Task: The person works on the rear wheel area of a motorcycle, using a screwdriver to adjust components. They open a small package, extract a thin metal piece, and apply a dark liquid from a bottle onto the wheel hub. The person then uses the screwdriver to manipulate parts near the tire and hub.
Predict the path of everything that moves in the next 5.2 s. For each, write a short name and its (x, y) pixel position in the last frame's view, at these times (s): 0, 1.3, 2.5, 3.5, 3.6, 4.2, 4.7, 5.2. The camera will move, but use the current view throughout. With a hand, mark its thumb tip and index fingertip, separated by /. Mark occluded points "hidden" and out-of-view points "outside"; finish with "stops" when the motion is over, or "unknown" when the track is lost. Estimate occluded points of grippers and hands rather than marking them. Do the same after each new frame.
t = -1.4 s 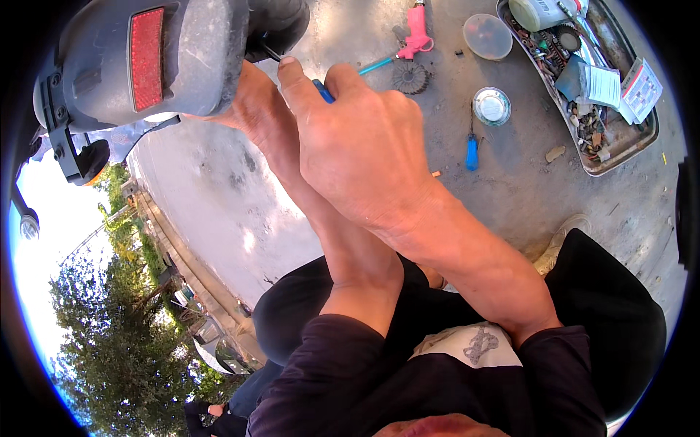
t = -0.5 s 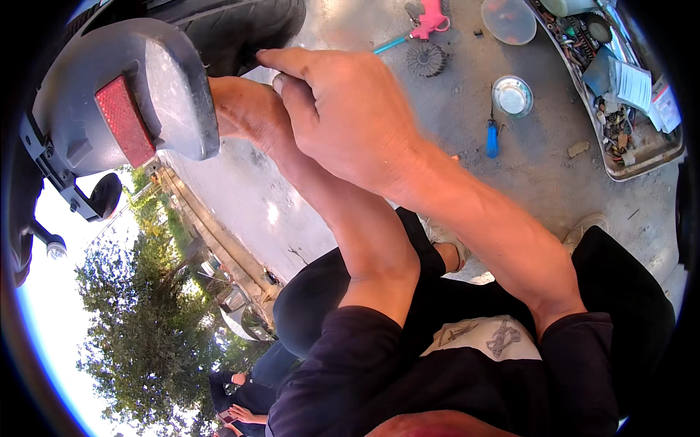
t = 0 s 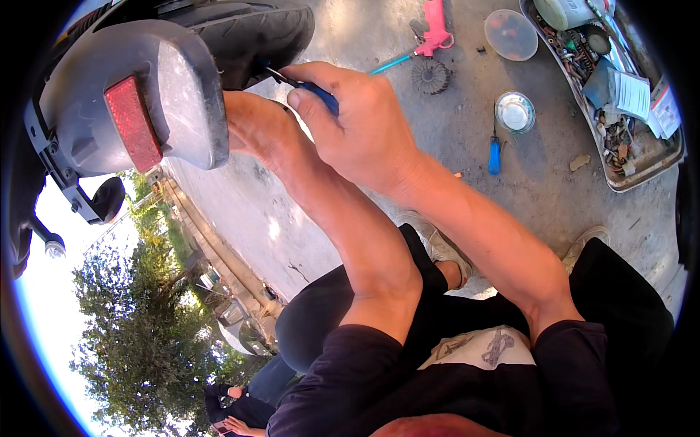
blue-handled tire plug tool: (313, 91) (327, 111) (295, 122) hidden hidden (299, 136) (306, 138) (342, 143)
left hand: (196, 85)/(179, 84) (180, 98)/(178, 82) (218, 74)/(214, 65) (205, 73)/(207, 65) (202, 76)/(204, 69) (212, 79)/(206, 76) (212, 86)/(209, 82) (201, 95)/(207, 80)
right hand: (295, 105)/(288, 79) (318, 127)/(322, 111) (321, 163)/(303, 112) (322, 190)/(305, 144) (321, 198)/(303, 152) (334, 188)/(314, 132) (341, 191)/(320, 133) (345, 162)/(340, 114)

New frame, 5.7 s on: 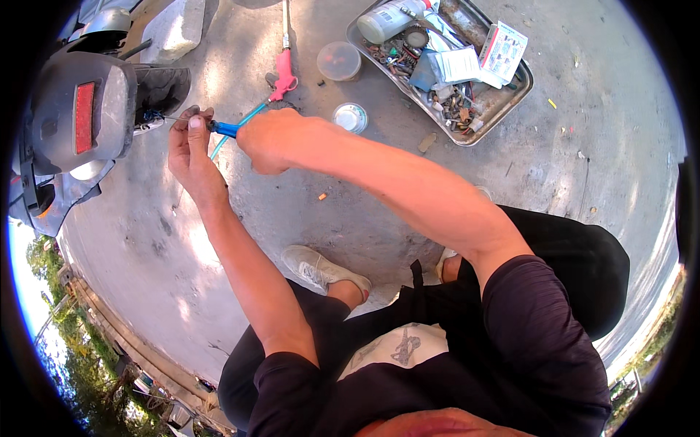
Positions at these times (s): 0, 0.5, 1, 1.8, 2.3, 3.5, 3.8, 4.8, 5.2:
white spray bottle with red nozzle: (389, 20) (389, 20) (389, 20) (389, 20) (389, 20) (393, 17) (398, 13) (399, 10) (419, 11)
white and red printed package: (503, 52) (497, 62) (487, 45) (487, 45) (487, 45) (483, 40) (479, 28) (498, 43) (472, 24)
silver foil pouch with white label: (455, 64) (453, 67) (444, 40) (444, 40) (444, 40) (444, 40) (441, 38) (450, 27) (464, 32)
small blue plastic bag: (424, 72) (424, 72) (424, 72) (424, 72) (419, 64) (456, 57) (471, 53) (471, 79) (471, 79)
left hand: (193, 118)/(196, 111) (214, 192)/(211, 167) (313, 192)/(315, 167) (377, 182)/(379, 159) (412, 175)/(417, 153) (393, 56)/(396, 26) (389, 37)/(378, 5) (382, 9)/outside (404, 39)/(412, 22)
right hand: (268, 161)/(271, 156) (451, 62)/(434, 51) (465, 110)/(451, 96) (460, 123)/(457, 103) (441, 95)/(423, 74) (456, 104)/(454, 80) (462, 79)/(465, 56) (464, 42)/(471, 41) (477, 41)/(481, 43)

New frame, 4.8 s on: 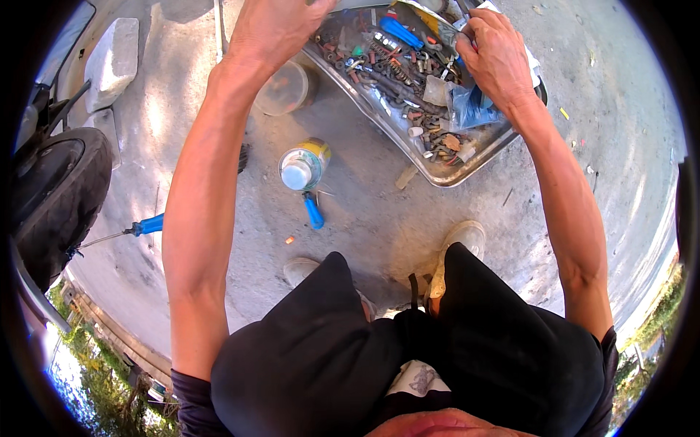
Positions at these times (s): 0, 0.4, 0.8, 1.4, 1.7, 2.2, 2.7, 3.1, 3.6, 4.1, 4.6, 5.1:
white spray bottle with red nozzle: (352, 3) (382, 3) (349, 16) stops
white and red printed package: (514, 46) (475, 16) (495, 34) (497, 44) (492, 49) (424, 56) (483, 43) (490, 52) (489, 45) (487, 38) (471, 38) (461, 31)
silver foil pouch with white label: (443, 26) (465, 37) (477, 39) (463, 43) (462, 40) (432, 31) (452, 61) (440, 47) (454, 36) (440, 32) (434, 48) (417, 57)
small blue plastic bag: (474, 107) (474, 107) (474, 107) (474, 107) (471, 111) (501, 99) (469, 108) hidden hidden hidden (479, 105) (491, 98)
thin knife with teal handle: hidden hidden hidden hidden hidden hidden hidden hidden hidden hidden (461, 94) (422, 89)
left hand: outside (374, 39)/(383, 13) (383, 97)/(400, 66) (381, 120)/(387, 94) (390, 107)/(398, 73) (383, 94)/(394, 70) (398, 33)/(406, 18) (379, 29)/(387, 11) (436, 122)/(452, 118) (466, 130)/(476, 128) (455, 107)/(455, 91) (381, 107)/(369, 95)
right hand: (460, 36)/(470, 34) (479, 35)/(484, 36) (485, 55)/(499, 18) (480, 80)/(516, 33) (472, 92)/(501, 44) (438, 110)/(444, 52) (461, 113)/(463, 75) (469, 103)/(458, 87) (494, 79)/(487, 63) (488, 78)/(485, 63) (503, 66)/(498, 57) (441, 104)/(413, 92)

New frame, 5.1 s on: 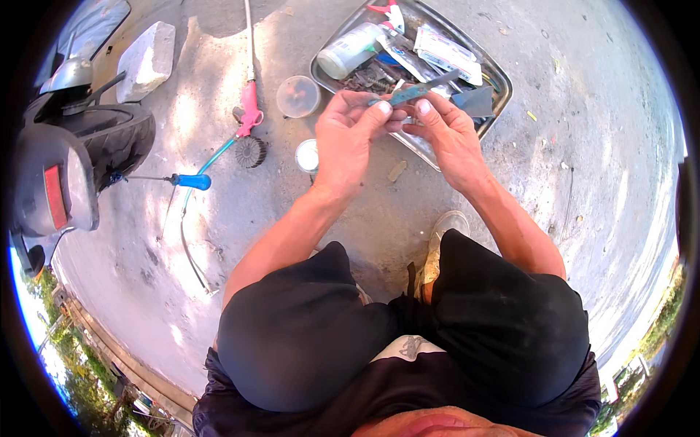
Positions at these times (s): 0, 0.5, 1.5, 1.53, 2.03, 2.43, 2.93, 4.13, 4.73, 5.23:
thin knife with teal handle: (416, 91) (282, 52) (177, 92) (177, 95) (185, 89) (179, 94) (173, 107) (192, 77) (189, 90) (197, 77)
dark blue rubber plug stem: (118, 178) (126, 171) (142, 159) (143, 158) (141, 159) (139, 162) (141, 161) stops
left hand: (387, 100)/(380, 93) (214, 182)/(199, 179) (169, 128)/(180, 122) (169, 127)/(182, 123) (165, 127)/(184, 115) (165, 128)/(181, 117) (168, 127)/(182, 118) (171, 126)/(183, 117) stops
right hand: (428, 100)/(410, 95) (295, 66)/(288, 63) (188, 86)/(174, 87) (188, 87)/(173, 89) (195, 71)/(176, 82) (189, 79)/(170, 92) (182, 88)/(160, 108) (200, 67)/(184, 74) (200, 69)/(180, 80) (204, 60)/(188, 65)

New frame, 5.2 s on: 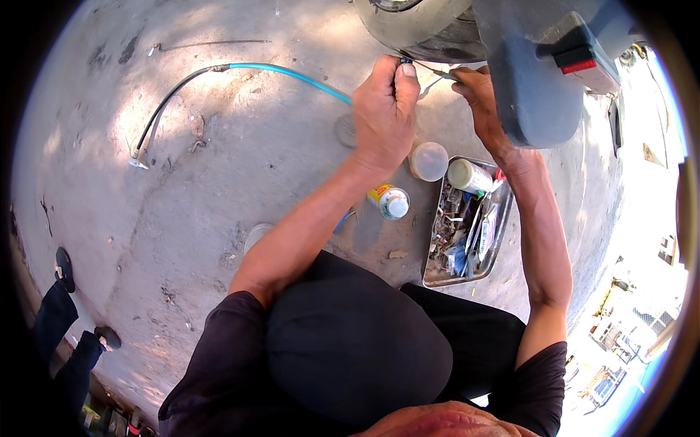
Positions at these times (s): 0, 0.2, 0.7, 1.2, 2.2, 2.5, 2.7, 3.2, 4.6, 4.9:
thin knife with teal handle: (446, 75) (441, 70) (449, 77) (436, 71) (454, 80) (451, 76) (430, 68) (444, 73) stops
right hand: (467, 84)/(463, 69) (455, 76)/(451, 58) (463, 89)/(463, 79) (463, 88)/(460, 78) (469, 90)/(468, 78) (465, 87)/(464, 75) (462, 82)/(457, 70) (471, 90)/(468, 80) (458, 85)/(457, 75) (455, 87)/(455, 76)

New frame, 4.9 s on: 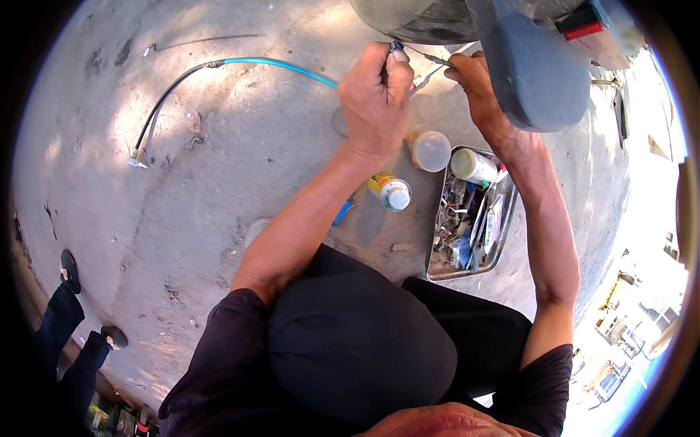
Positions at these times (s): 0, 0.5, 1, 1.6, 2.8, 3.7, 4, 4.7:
thin knife with teal handle: (439, 60) (433, 53) (435, 54) (422, 44) hidden hidden (523, 110) hidden
dark blue rubber plug stem: (396, 47) (381, 55) (384, 58) (378, 57) (324, 38) (318, 32) (316, 29) (331, 37)
left hand: (397, 55)/(395, 66) (392, 61)/(386, 67) (395, 52)/(401, 64) (394, 58)/(396, 68) (412, 48)/(375, 3) (395, 23)/(384, 22) (384, 21)/(376, 24) (397, 38)/(382, 34)
right hand: (454, 72)/(453, 60) (450, 66)/(447, 51) (452, 69)/(452, 56) (453, 64)/(453, 50) (523, 26)/outside (523, 71)/(500, 48) (510, 89)/(494, 64) (467, 61)/(464, 38)

